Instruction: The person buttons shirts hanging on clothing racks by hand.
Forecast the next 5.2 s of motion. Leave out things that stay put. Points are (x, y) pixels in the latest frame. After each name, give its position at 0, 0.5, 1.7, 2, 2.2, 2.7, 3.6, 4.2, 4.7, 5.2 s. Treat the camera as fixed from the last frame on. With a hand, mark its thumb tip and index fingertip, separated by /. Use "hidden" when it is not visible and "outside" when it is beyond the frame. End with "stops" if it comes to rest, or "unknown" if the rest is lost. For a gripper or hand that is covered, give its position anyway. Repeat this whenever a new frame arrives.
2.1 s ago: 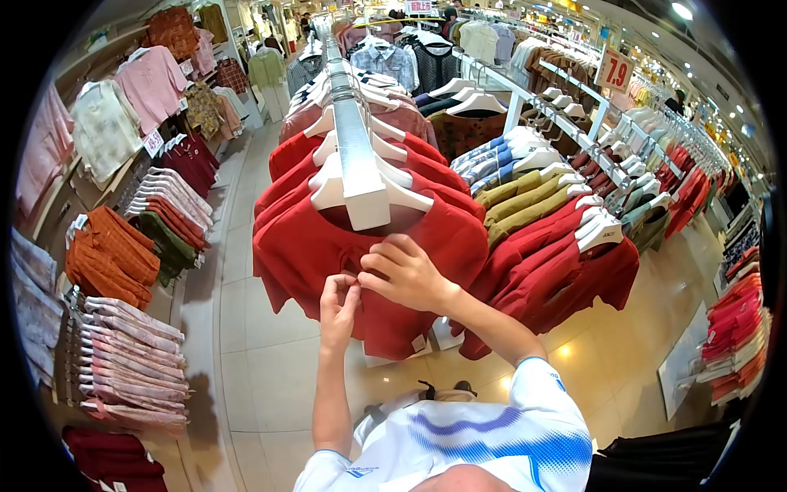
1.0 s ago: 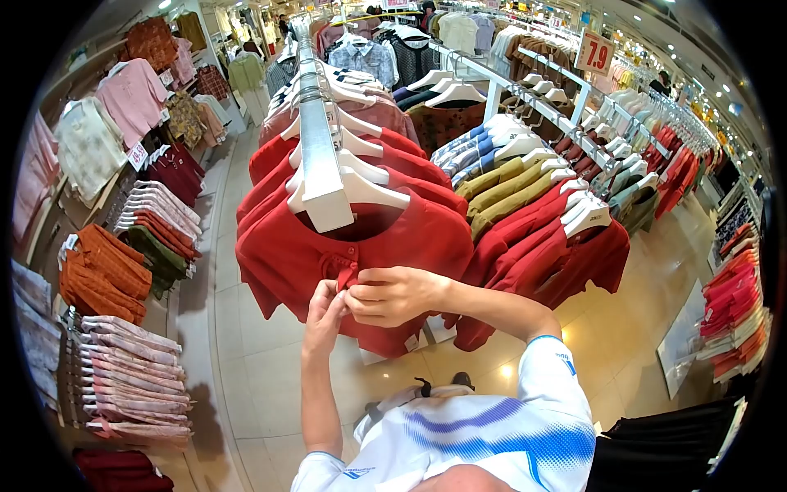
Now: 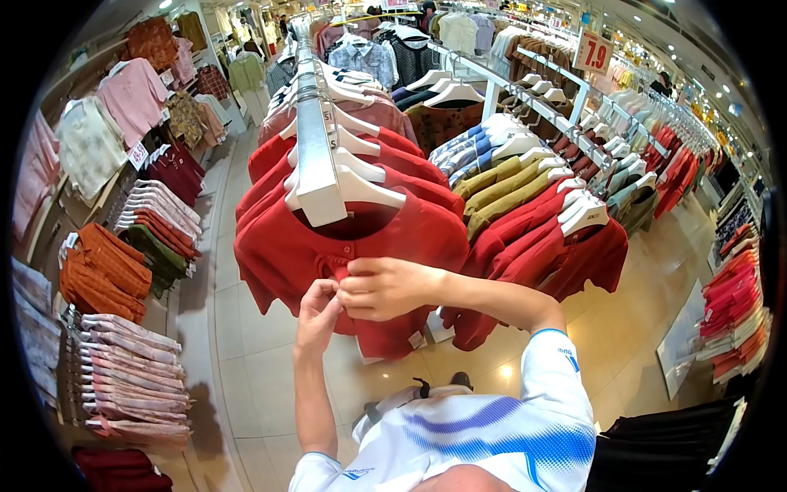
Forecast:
red button-up shirt on white hanger: (352, 256) (349, 260) (347, 272) (347, 274) (346, 274) (346, 272) (349, 271) (348, 273) (337, 267) (343, 263)
left hand: (341, 295)/(340, 286) (338, 298)/(337, 285) (331, 283)/(324, 279) (332, 286)/(327, 283) (332, 285)/(327, 282) (329, 285)/(328, 281) (338, 290)/(337, 281) (334, 282)/(333, 276) (332, 280)/(329, 280) (332, 280)/(328, 282)
right hand: (359, 302)/(364, 299) (348, 297)/(338, 291) (338, 288)/(339, 273) (339, 292)/(338, 274) (339, 292)/(337, 275) (335, 292)/(328, 277) (342, 284)/(338, 280) (341, 277)/(330, 272) (364, 290)/(353, 284) (370, 276)/(369, 274)

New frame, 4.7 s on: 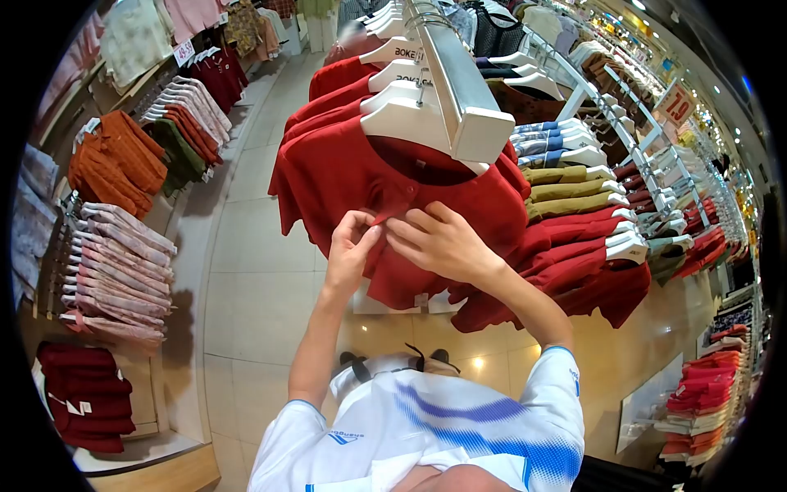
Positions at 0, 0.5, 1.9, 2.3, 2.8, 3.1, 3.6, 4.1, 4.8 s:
red button-up shirt on white hanger: (391, 212) (397, 209) (402, 216) (402, 215) (401, 214) (400, 213) (398, 211) (408, 214) (412, 212)
left hand: (379, 224)/(376, 222) (379, 223)/(373, 224) (389, 237)/(390, 234) stops
right hand: (413, 245)/(404, 235) (421, 232)/(421, 229) (418, 256)/(412, 250) (416, 260)/(412, 255) (416, 261)/(413, 257) (415, 261)/(410, 255) (411, 259)/(412, 255) (410, 263)/(409, 258) (408, 250)/(415, 249)

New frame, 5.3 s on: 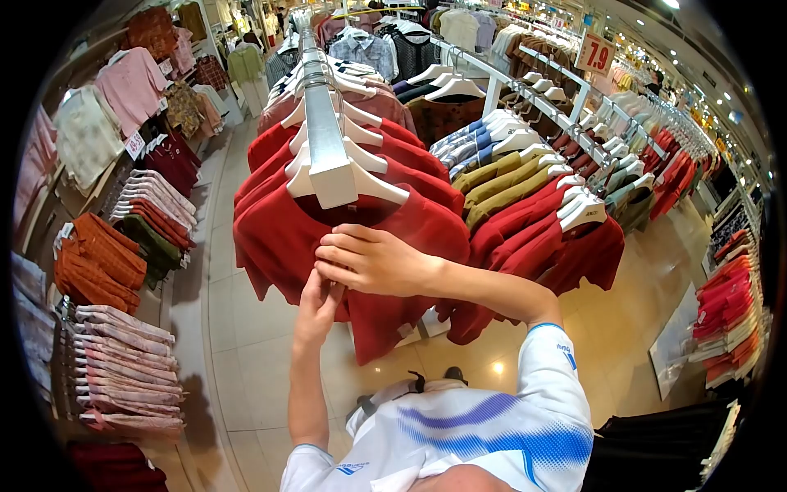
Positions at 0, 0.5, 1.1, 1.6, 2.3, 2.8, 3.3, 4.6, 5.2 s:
red button-up shirt on white hanger: (353, 252) (353, 256) (351, 256) (351, 257) (352, 258) (351, 255) (362, 251) (495, 362) (565, 309)
left hand: (339, 277)/(340, 270) (335, 280)/(333, 278) (329, 284)/(330, 274) (331, 282)/(334, 276) (346, 284)/(342, 276) (346, 321)/(344, 318) (351, 339)/(349, 338) (392, 356)/(388, 331) (539, 311)/(532, 298)
right hand: (343, 271)/(327, 260) (344, 278)/(344, 269) (342, 276)/(343, 272) (350, 277)/(344, 276) (402, 214)/(406, 182) (402, 196)/(413, 182) (425, 193)/(432, 178) (594, 334)/(605, 324) (628, 267)/(634, 257)

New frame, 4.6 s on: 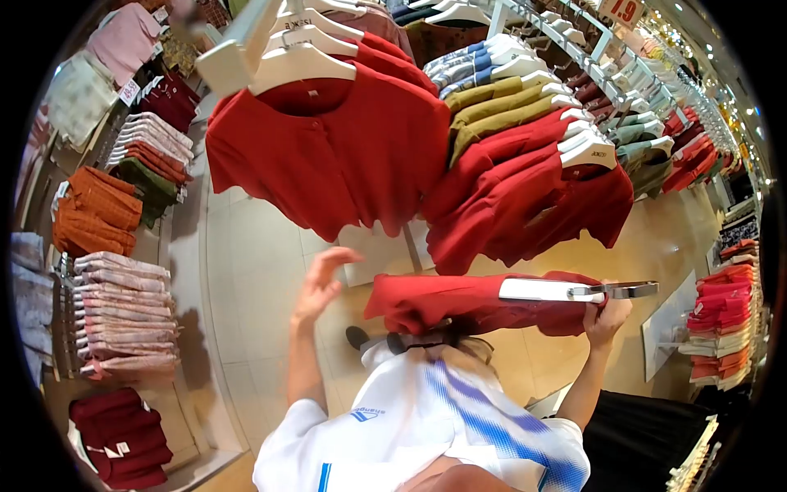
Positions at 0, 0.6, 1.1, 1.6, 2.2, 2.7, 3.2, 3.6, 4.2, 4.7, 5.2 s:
red button-up shirt on white hanger: (473, 304) (571, 257) (574, 230) (569, 229) (562, 222) (546, 222) stops
red button-up shirt on white hanger: (334, 157) (334, 157) (334, 157) (334, 157) (334, 157) (334, 157) (330, 159) (325, 159) (327, 169) (330, 169) (323, 178)
left hand: (350, 283)/(349, 254) (524, 252)/(518, 234) (536, 211)/(523, 198) (525, 208)/(496, 208) (488, 239)/(461, 233) (395, 307)/(380, 311) (344, 281)/(335, 281) (330, 247)/(324, 237) (347, 272)/(343, 269) (323, 282)/(322, 279) (345, 271)/(345, 270)
right hand: (586, 293)/(601, 284) (635, 226)/(643, 216) (628, 189)/(632, 180) (624, 186)/(628, 175) (624, 196)/(641, 181) (415, 287)/(412, 270) (346, 208)/(350, 201) (324, 239)/(330, 239) (345, 233)/(353, 214) (374, 265)/(377, 259) (368, 268)/(370, 263)

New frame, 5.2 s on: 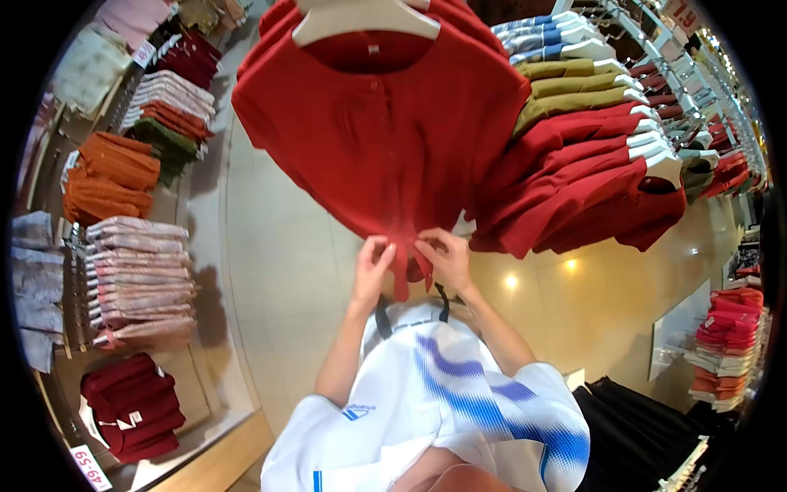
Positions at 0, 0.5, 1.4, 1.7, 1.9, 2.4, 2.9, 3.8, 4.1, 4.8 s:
left hand: (393, 244)/(392, 242) (398, 247)/(396, 244) (407, 247)/(407, 244) (401, 251)/(404, 243) (400, 250)/(400, 241) (401, 254)/(403, 253) (401, 251)/(402, 245) (401, 251)/(398, 237) (409, 245)/(402, 234) (404, 239)/(400, 240)
right hand: (419, 242)/(421, 237) (420, 243)/(424, 236) (417, 247)/(423, 247) (411, 251)/(419, 248) (412, 252)/(419, 236) (408, 255)/(413, 244) (409, 248)/(413, 239) (414, 215)/(413, 210) (416, 215)/(414, 212) (409, 250)/(412, 238)

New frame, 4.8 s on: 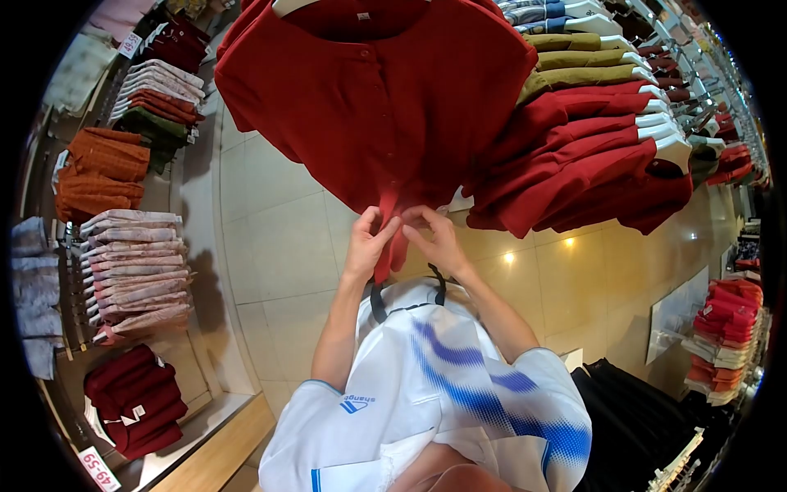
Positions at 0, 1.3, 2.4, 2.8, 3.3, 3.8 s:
right hand: (403, 230)/(406, 216) (413, 215)/(411, 205) (404, 230)/(400, 221) (414, 235)/(404, 223) (408, 239)/(403, 229) (409, 242)/(405, 234)

